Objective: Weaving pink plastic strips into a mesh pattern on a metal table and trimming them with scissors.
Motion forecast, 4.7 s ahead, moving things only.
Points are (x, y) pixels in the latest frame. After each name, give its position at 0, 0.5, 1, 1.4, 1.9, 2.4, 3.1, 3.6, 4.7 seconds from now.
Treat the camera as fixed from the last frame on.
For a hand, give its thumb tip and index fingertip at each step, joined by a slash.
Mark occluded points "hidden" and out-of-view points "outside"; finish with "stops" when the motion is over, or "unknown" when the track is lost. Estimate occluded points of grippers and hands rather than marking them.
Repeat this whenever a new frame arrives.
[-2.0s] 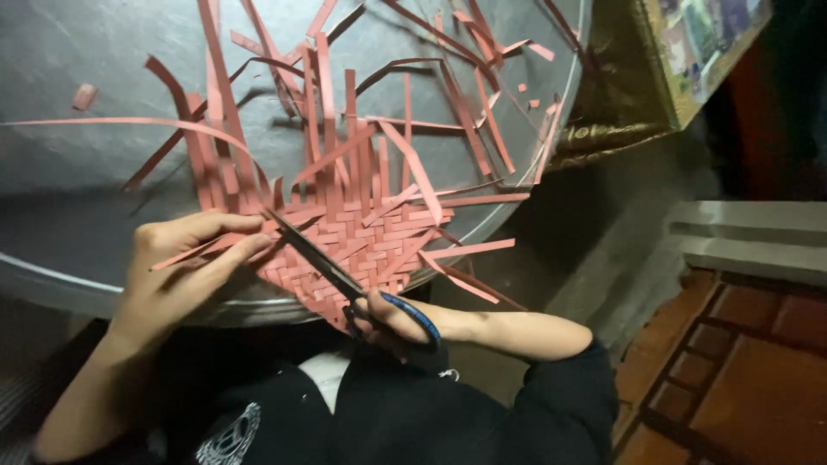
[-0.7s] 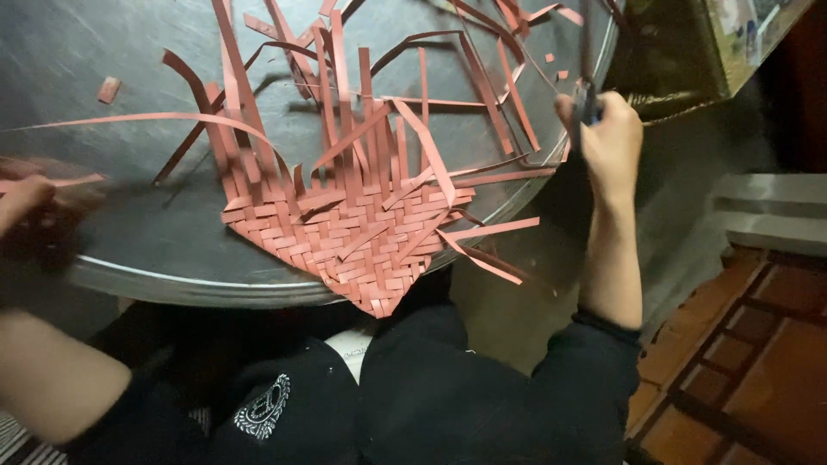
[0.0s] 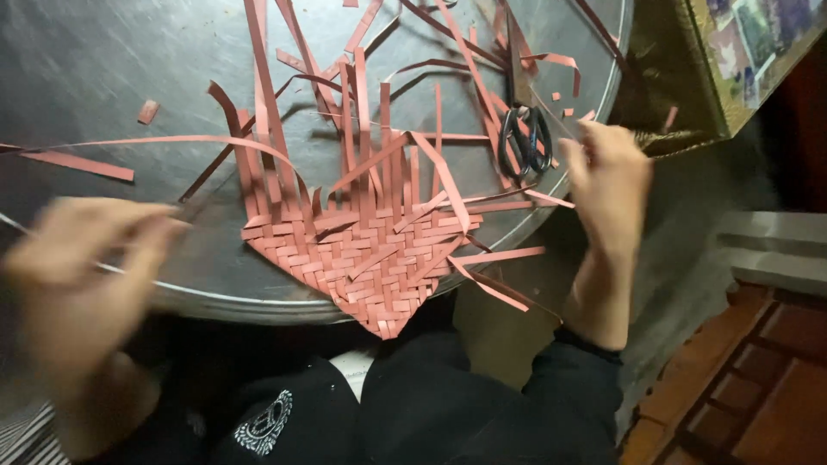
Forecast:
left hand: (170, 214)/(169, 212) (304, 226)/(305, 207) (301, 224)/(305, 184) (309, 227)/(316, 218) (307, 227)/(316, 216) (287, 231)/(310, 209) (307, 228)/(303, 213) (274, 228)/(246, 179) (262, 230)/(253, 210)
right hand: (566, 143)/(574, 128) (354, 252)/(346, 230) (329, 219)/(322, 211) (331, 221)/(324, 216) (333, 230)/(325, 229) (331, 228)/(332, 227) (340, 217)/(334, 225) (338, 223)/(331, 222) (309, 230)/(298, 211)

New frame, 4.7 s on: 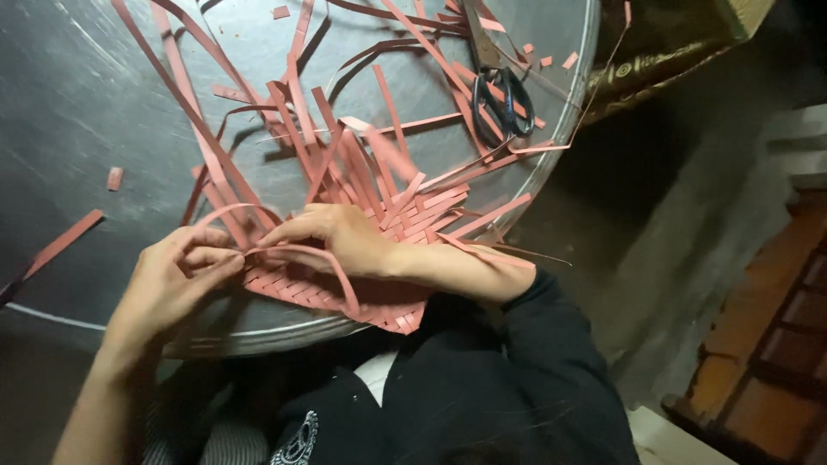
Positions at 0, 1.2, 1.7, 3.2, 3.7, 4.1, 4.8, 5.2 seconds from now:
woven pink strip mat: (351, 274) (338, 284) (342, 286) (346, 279) (352, 282) (365, 276) stops
left hand: (240, 264)/(229, 246) (254, 271)/(242, 249) (250, 269)/(254, 259) (265, 260)/(252, 260) (270, 261)/(261, 260) (280, 272)/(290, 245) (295, 237)/(300, 207) (298, 234)/(306, 195)
right hand: (274, 260)/(262, 243) (274, 231)/(249, 207) (254, 250)/(247, 231) (286, 223)/(296, 221) (302, 250)/(303, 243) (304, 251)/(307, 238) (320, 203)/(321, 188) (331, 205)/(324, 196)

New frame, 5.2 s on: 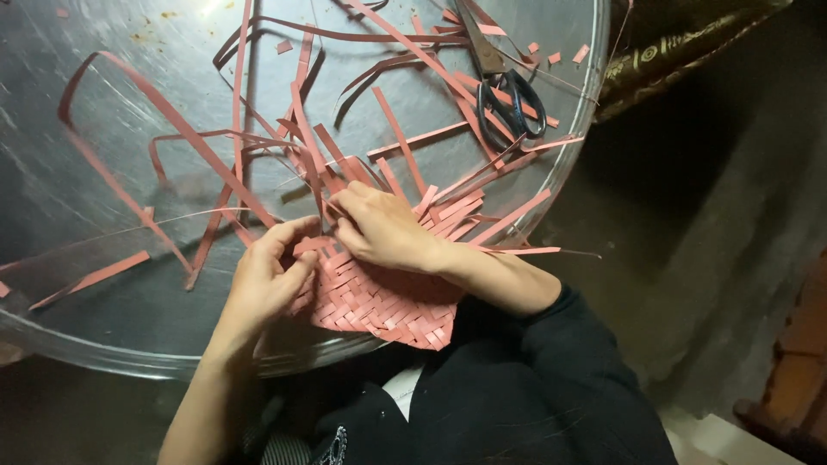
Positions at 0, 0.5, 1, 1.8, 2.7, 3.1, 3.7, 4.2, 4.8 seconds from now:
left hand: (313, 255)/(319, 216) (311, 256)/(324, 216) (308, 264)/(323, 214) (304, 242)/(311, 223) (323, 248)/(318, 231) (321, 255)/(318, 246) (309, 264)/(322, 247) (297, 269)/(327, 249) (294, 269)/(333, 249)
right hand: (343, 224)/(337, 215) (351, 226)/(330, 208) (349, 227)/(336, 215) (332, 231)/(331, 216) (327, 240)/(314, 222) (334, 221)/(319, 206) (324, 258)/(307, 259) (333, 276)/(337, 270) (351, 281)/(355, 280)

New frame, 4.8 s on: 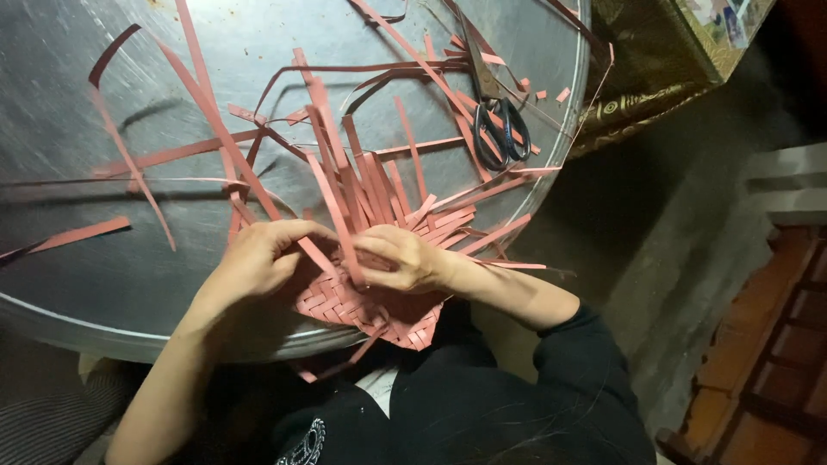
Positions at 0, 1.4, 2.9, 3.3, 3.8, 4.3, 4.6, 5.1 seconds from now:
left hand: (294, 254)/(336, 239) (329, 256)/(328, 246) (339, 261)/(316, 258) (343, 238)/(320, 254) (367, 246)/(353, 240) (345, 255)/(348, 211) (346, 255)/(347, 214) (334, 253)/(336, 222)
right hand: (354, 270)/(356, 270) (347, 251)/(347, 241) (382, 222)/(366, 221) (377, 229)/(365, 229) (371, 242)/(357, 222) (366, 214)/(342, 183) (354, 209)/(360, 186) (349, 194)/(344, 174)

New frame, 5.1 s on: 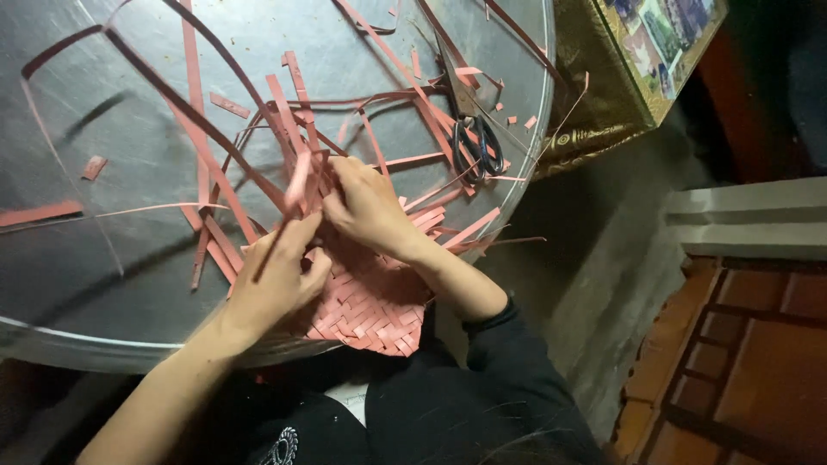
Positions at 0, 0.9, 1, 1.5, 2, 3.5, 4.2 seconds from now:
woven pink strip mat: (349, 288) (344, 291) (343, 291) (342, 292) (341, 295) (303, 308) (301, 308)
left hand: (317, 253)/(320, 222) (321, 248)/(329, 226) (315, 254)/(333, 222) (311, 264)/(326, 226) (326, 256)/(326, 243) (310, 256)/(282, 272) (319, 250)/(321, 241)
right hand: (334, 194)/(329, 175) (320, 210)/(321, 192) (325, 204)/(323, 193) (344, 239)/(327, 202) (353, 274)/(361, 266) (538, 344)/(499, 339) (344, 239)/(340, 230)

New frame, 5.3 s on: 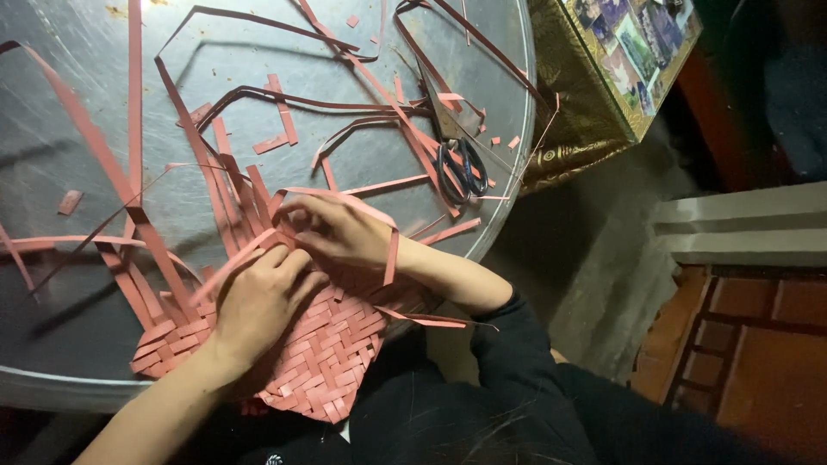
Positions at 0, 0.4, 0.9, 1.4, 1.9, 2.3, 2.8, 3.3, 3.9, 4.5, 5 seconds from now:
long pink plastic strip: (297, 101) (297, 101) (270, 172) (301, 155) (333, 138) (359, 124) (402, 102) (389, 98) (413, 93) (239, 174) outside
left hand: (322, 276)/(306, 271) (316, 272)/(298, 273) (321, 275)/(297, 274) (332, 276)/(295, 271) (321, 271)/(307, 267) (308, 289)/(306, 274) (295, 297)/(295, 283) (310, 333)/(314, 312) (325, 237)/(327, 229) (292, 176)/(306, 144) (123, 145)/(121, 130)
right hand: (296, 238)/(274, 209) (291, 241)/(284, 237) (359, 200)/(342, 191) (722, 40)/(713, 53) (516, 119)/(504, 108) (405, 205)/(392, 209) (402, 210)/(390, 218) (389, 193)/(379, 197) (398, 202)/(387, 203) (346, 190)/(334, 187) (430, 124)/(428, 127)

